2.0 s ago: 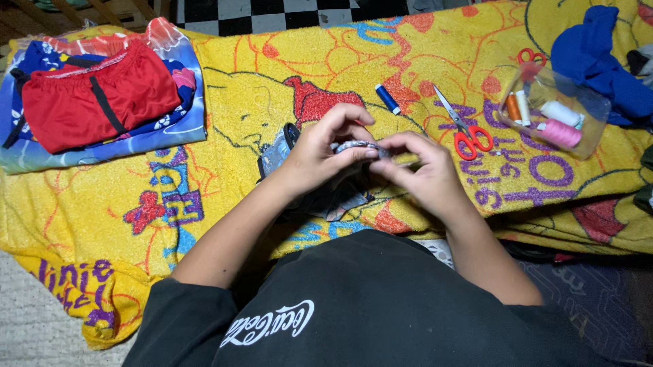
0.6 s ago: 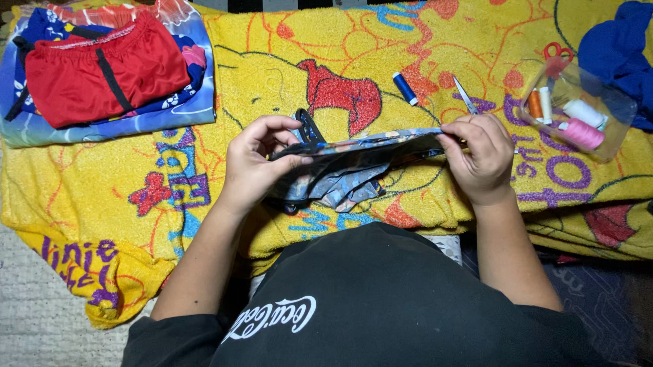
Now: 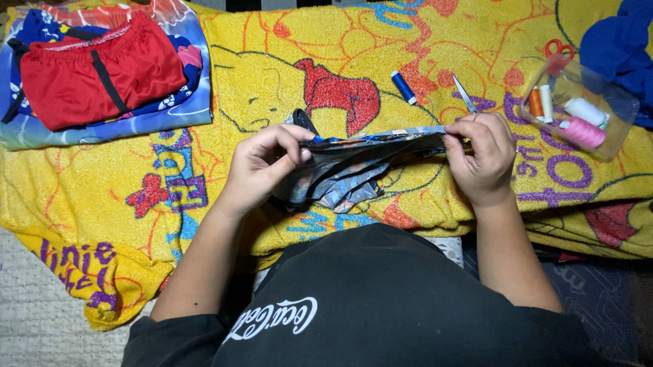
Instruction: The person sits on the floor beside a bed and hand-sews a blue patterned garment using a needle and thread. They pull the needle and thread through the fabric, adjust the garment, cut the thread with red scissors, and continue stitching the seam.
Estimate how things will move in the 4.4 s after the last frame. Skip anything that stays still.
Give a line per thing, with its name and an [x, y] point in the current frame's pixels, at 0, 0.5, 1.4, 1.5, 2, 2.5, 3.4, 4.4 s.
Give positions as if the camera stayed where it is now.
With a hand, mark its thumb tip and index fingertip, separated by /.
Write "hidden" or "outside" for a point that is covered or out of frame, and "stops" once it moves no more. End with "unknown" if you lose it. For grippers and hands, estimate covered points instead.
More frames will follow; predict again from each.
blue patterned garment: [345, 163] [345, 162] [340, 171] [341, 172] [343, 171] [340, 172] [338, 170] [332, 169]
left hand: [303, 154]/[298, 152] [296, 147]/[289, 131] [386, 151]/[384, 141] [383, 153]/[377, 143] [378, 149]/[379, 145] [378, 147]/[381, 144] [376, 154]/[377, 143] [378, 158]/[377, 148]
right hand: [448, 132]/[457, 129] [446, 128]/[455, 130] [430, 139]/[438, 135] [432, 139]/[440, 137] [424, 145]/[437, 127] [458, 124]/[457, 124] [396, 160]/[399, 164] [388, 159]/[393, 156]

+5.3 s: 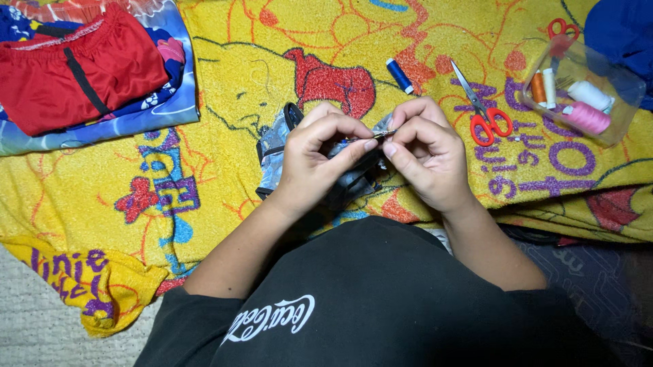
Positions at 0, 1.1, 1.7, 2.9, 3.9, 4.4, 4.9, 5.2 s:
sewing needle with thread: [384, 138] [362, 108] [372, 100] hidden [376, 128] [373, 120] [351, 116] [360, 115]
left hand: [369, 148]/[366, 137] [355, 112]/[360, 110] [353, 106]/[356, 106] [355, 119]/[357, 115] [361, 131]/[360, 123] [366, 133]/[365, 120] [346, 108]/[348, 108] [352, 112]/[354, 112]
right hand: [388, 148]/[395, 151] [365, 122]/[362, 127] [383, 109]/[381, 100] outside [388, 138]/[395, 140] [380, 128]/[384, 129] [359, 136]/[355, 127] [357, 129]/[360, 130]

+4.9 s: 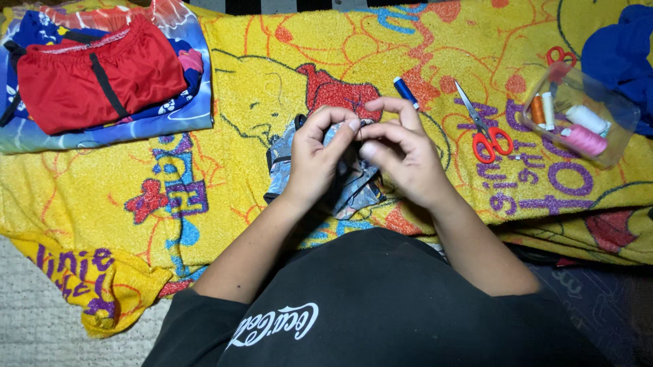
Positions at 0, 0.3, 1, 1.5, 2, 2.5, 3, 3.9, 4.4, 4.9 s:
blue patterned garment: [333, 171] [332, 172] [335, 172] [336, 170] [334, 175] [334, 172] [337, 147] [341, 171] stops
sewing needle with thread: [360, 133] [368, 132] [399, 95] hidden hidden hidden hidden [448, 23] hidden hidden
left hand: [356, 125]/[358, 125] [361, 129]/[363, 129] [365, 131]/[360, 132] [354, 113]/[351, 114] [372, 129]/[368, 125] [374, 134]/[370, 128] [342, 78]/[342, 79] [378, 128]/[380, 132] [384, 147]/[385, 149] [380, 150]/[378, 143]
right hand: [367, 152]/[363, 143] [365, 145]/[367, 146] [410, 81]/[401, 94] [398, 132]/[390, 135] [401, 94]/[380, 97] [413, 86]/[392, 90] [334, 215]/[328, 192] [462, 5]/[457, 16] unknown

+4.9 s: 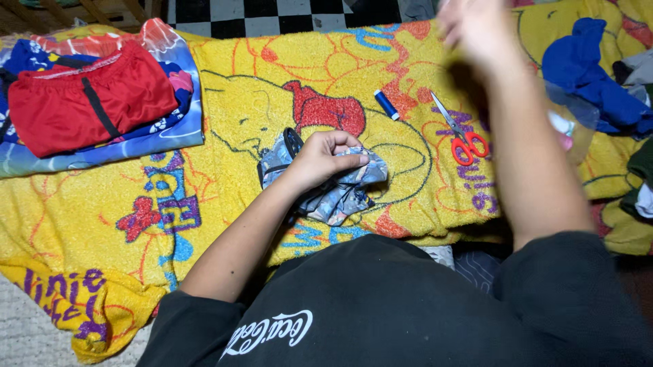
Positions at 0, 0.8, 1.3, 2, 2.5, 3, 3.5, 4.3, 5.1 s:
sewing needle with thread: hidden [433, 94] [370, 91] [383, 137] [374, 144] [373, 143] [370, 136] [357, 134] [360, 120]
left hand: [366, 160]/[364, 153] [366, 173]/[367, 166] [371, 179]/[369, 173] [357, 140]/[355, 124] [358, 142]/[356, 139] [358, 139]/[356, 134] [361, 140]/[359, 134] [353, 132]/[355, 131] [344, 126]/[343, 123]
right hand: outside [382, 135]/[378, 133] [365, 116]/[366, 115] [390, 131]/[387, 136] [379, 147]/[385, 161] [378, 149]/[391, 160] [375, 143]/[378, 152] [354, 150]/[363, 149] [369, 115]/[359, 122]

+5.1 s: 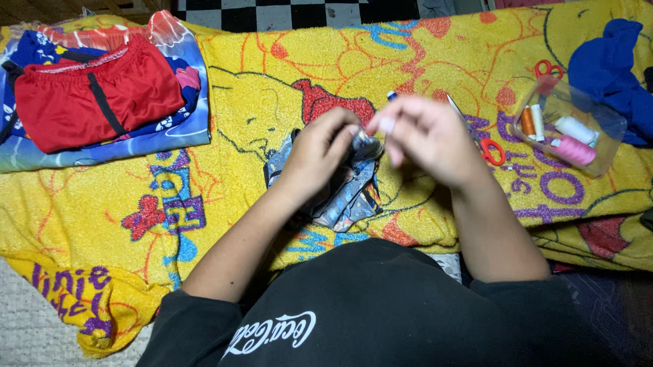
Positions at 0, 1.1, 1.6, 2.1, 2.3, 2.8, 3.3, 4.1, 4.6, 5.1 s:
sewing needle with thread: [371, 124] [389, 27] [375, 50] [361, 72] [356, 80] [387, 93] [402, 103] [429, 119] [378, 153] [384, 153]
left hand: [355, 129]/[354, 126] [372, 149]/[374, 147] [371, 157]/[373, 154] [355, 158]/[357, 157] [354, 154]/[355, 153] [359, 162]/[360, 159] [372, 175]/[369, 169] [359, 149]/[361, 143] [363, 157]/[365, 148] [364, 156]/[364, 148]
right hand: [381, 120]/[371, 127] [385, 28]/[383, 37] unknown

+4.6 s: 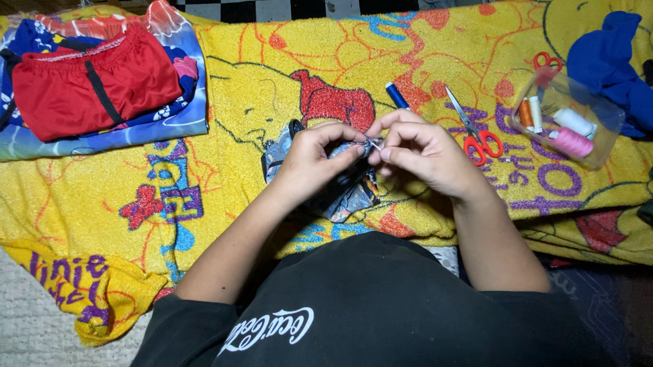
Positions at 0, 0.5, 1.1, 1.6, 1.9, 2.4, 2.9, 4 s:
sewing needle with thread: [375, 145] [381, 145] [387, 145] [387, 142] [383, 140] [374, 127] [361, 131] [349, 109]
left hand: [360, 149]/[362, 140] [361, 148]/[362, 141] [363, 143]/[367, 137] [365, 139]/[366, 130] [363, 139]/[364, 131] [364, 140]/[365, 132] [355, 133]/[357, 129] [349, 119]/[346, 122]
right hand: [386, 152]/[392, 161] [389, 154]/[396, 161] [393, 153]/[401, 161] [393, 150]/[399, 156] [389, 147]/[394, 152] [376, 136]/[377, 142] [362, 142]/[366, 145] [390, 121]/[385, 125]

